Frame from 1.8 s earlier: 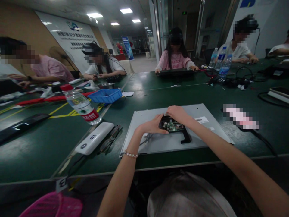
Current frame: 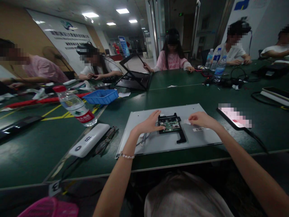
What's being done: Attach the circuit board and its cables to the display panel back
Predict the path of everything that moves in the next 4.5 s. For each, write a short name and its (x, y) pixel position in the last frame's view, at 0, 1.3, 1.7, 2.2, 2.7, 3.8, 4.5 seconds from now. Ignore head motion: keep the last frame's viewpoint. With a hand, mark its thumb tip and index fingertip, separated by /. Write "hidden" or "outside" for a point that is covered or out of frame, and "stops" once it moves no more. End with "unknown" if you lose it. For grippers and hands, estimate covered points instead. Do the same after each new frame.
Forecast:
small pale tape piece: (163, 114) (163, 115) (161, 114) (161, 114) (161, 114) (183, 111) (161, 114)
left hand: (165, 128)/(161, 111) (166, 129)/(164, 115) (165, 129)/(164, 116) (165, 129)/(164, 115) (165, 129)/(164, 114) (165, 130)/(161, 111) (164, 134)/(162, 113)
right hand: (191, 122)/(189, 123) (163, 116)/(162, 115) (163, 117)/(161, 118) (163, 115)/(163, 116) (162, 116)/(160, 113) (182, 113)/(183, 112) (165, 115)/(165, 117)

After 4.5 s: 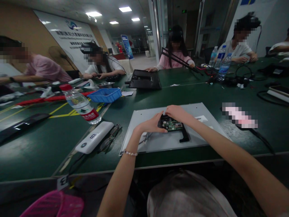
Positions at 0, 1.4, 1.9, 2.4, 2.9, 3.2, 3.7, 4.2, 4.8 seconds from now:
small pale tape piece: (192, 122) (192, 122) (192, 122) (192, 122) (188, 121) (186, 123) stops
right hand: (168, 113)/(168, 115) (196, 117)/(192, 115) (196, 120)/(192, 118) (194, 125)/(190, 122) (189, 121)/(188, 122) (187, 122)/(185, 123) (187, 124)/(184, 124) (188, 126)/(185, 125) (189, 121)/(186, 122)

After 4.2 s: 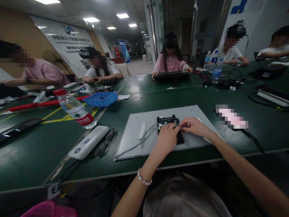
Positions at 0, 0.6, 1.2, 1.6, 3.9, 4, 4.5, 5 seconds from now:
long white tape strip: (142, 131) (142, 131) (141, 132) (141, 128) (149, 138) (147, 136) stops
left hand: (175, 134)/(181, 128) (155, 123)/(158, 117) (143, 124)/(144, 125) (144, 123)/(144, 123) (146, 151)/(150, 135) (148, 142)/(150, 131) (149, 138)/(148, 134) (150, 136)/(148, 131)
right hand: (183, 128)/(180, 128) (184, 124)/(182, 125) (186, 123)/(183, 124) (175, 129)/(170, 126) (155, 145)/(152, 144) (155, 146)/(151, 143) (156, 149)/(151, 144) (174, 133)/(166, 131)

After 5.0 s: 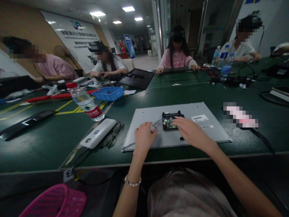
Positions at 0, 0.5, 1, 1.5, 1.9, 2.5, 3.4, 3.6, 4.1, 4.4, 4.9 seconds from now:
long white tape strip: (154, 128) (153, 130) (154, 130) (148, 125) hidden hidden hidden hidden hidden hidden hidden
small pale tape piece: (167, 112) (167, 112) (167, 112) (167, 112) (167, 111) (170, 111) (169, 111) (169, 111) (167, 111) (168, 110) (177, 109)
small pale tape piece: (187, 123) (187, 123) (186, 122) (192, 119) stops
left hand: (155, 130)/(153, 125) (148, 124)/(146, 119) (145, 125)/(150, 124) (147, 116)/(150, 114) (166, 113)/(167, 114) (169, 111)/(169, 111) unknown
right hand: (179, 127)/(171, 125) (189, 121)/(186, 120) (188, 123)/(187, 123) (195, 117)/(194, 116) (195, 116)/(193, 116) (195, 115)/(193, 116) (188, 114)/(185, 112) (177, 111)/(175, 109) (169, 112)/(168, 111) (170, 112)/(169, 112) (177, 108)/(176, 106)

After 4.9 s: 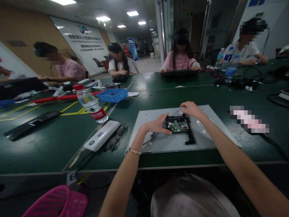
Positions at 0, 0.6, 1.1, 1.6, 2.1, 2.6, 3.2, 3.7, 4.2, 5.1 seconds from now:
small pale tape piece: (182, 112) (181, 112) (171, 114) (169, 114) (169, 114) stops
small pale tape piece: (199, 123) (199, 123) (199, 123) (199, 123) (199, 123) (199, 123) (199, 123) (197, 122) (195, 124) (191, 125)
left hand: (171, 134)/(169, 113) (171, 135)/(169, 113) (172, 134)/(169, 113) (172, 134)/(170, 113) (172, 134)/(171, 114) (172, 134)/(172, 114) (173, 131)/(169, 111) (174, 131)/(170, 111) (174, 130)/(171, 111) (188, 130)/(192, 124)
right hand: (182, 111)/(181, 108) (181, 112)/(182, 112) (173, 115)/(172, 116) (172, 115)/(171, 116) (173, 114)/(171, 115) (173, 115)/(171, 116) (200, 122)/(196, 120) (198, 121)/(195, 121) (197, 125)/(195, 123) (193, 124)/(193, 124)

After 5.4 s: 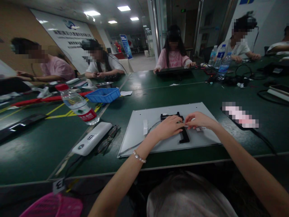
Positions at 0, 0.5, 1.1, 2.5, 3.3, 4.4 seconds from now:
small pale tape piece: (165, 113) (165, 113) (165, 113) (166, 113) (183, 110) (164, 114)
left hand: (182, 130)/(186, 127) (182, 130)/(186, 127) (181, 130)/(186, 126) (164, 114)/(164, 117) (181, 109)/(182, 109) (169, 131)/(164, 113)
right hand: (185, 125)/(186, 125) (189, 123)/(188, 124) (187, 124)/(186, 124) (191, 123)/(189, 122) (187, 112)/(186, 110) (168, 116)/(166, 116)

